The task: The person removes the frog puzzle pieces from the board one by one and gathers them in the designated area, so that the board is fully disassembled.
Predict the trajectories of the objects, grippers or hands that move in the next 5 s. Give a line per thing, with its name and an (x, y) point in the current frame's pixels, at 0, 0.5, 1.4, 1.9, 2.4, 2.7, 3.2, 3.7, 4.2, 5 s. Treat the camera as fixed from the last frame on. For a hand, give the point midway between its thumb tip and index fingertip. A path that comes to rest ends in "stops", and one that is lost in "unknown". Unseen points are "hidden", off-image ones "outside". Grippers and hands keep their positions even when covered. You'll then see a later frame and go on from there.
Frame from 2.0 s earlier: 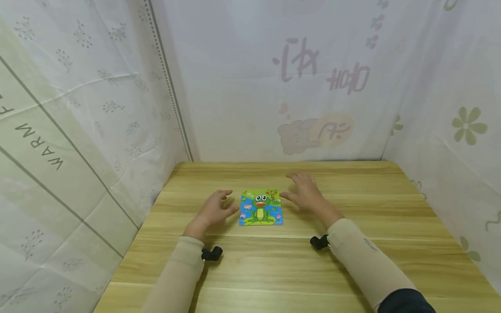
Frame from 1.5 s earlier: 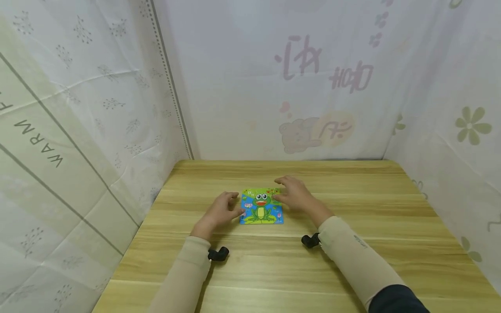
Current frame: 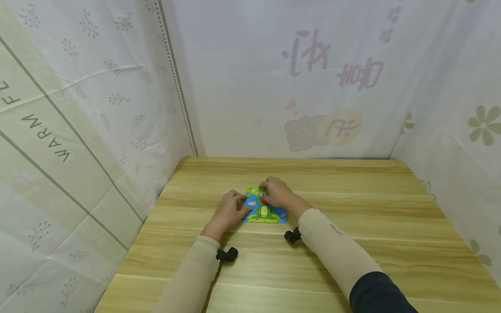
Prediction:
green and blue puzzle piece: (253, 192) (253, 192) (254, 192) (254, 192) (255, 192) (255, 192) (255, 192) (259, 191) (268, 190) (286, 190)
right hand: (254, 194) (252, 195) (252, 196) (252, 195) (251, 193) (252, 191) (254, 192) (258, 191) (267, 188) (286, 187)

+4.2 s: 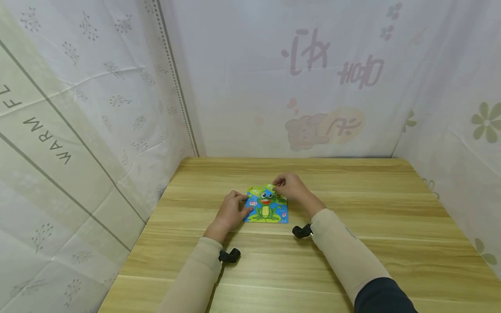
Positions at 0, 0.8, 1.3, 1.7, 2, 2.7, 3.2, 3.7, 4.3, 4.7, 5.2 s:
green and blue puzzle piece: (269, 190) (287, 190) (294, 193) (296, 193) (297, 194) (298, 195) (297, 196) (297, 196) (297, 196) hidden hidden
right hand: (268, 188) (287, 187) (294, 190) (296, 191) (297, 191) (299, 191) (299, 191) (298, 190) (283, 190) (278, 192) (269, 193)

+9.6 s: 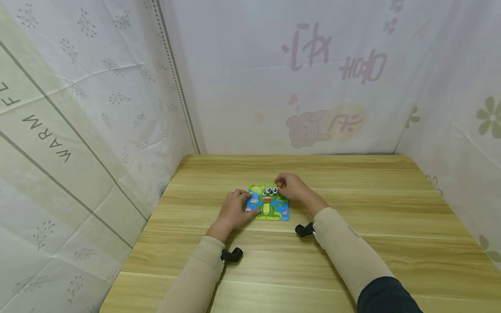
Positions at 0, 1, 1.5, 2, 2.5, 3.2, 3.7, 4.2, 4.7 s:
frog eyes puzzle piece: (272, 189) (286, 187) (294, 187) (303, 187) (311, 189) (316, 191) stops
right hand: (271, 188) (287, 187) (295, 187) (305, 187) (312, 189) (317, 191) stops

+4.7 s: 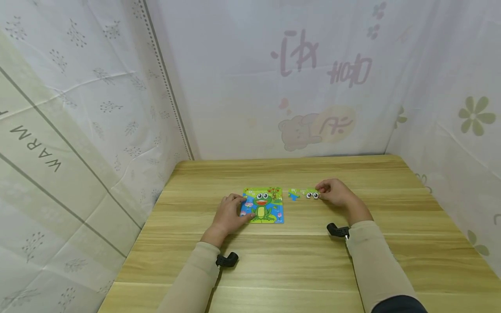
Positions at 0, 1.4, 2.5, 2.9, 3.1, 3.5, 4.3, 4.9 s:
left hand: (245, 208) (245, 208) (255, 207) (262, 209) stops
right hand: (314, 194) (303, 191) (273, 195) stops

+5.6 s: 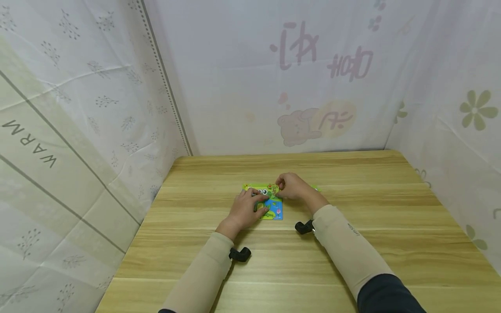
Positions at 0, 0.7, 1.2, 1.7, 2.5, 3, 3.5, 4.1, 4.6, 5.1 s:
green puzzle piece with brown marks: (275, 190) (279, 189) (287, 189) (300, 187) (319, 185) (327, 188) stops
right hand: (271, 191) (278, 191) (287, 190) (298, 187) (318, 185) (326, 188) (329, 190) (328, 190) (329, 190) (327, 186)

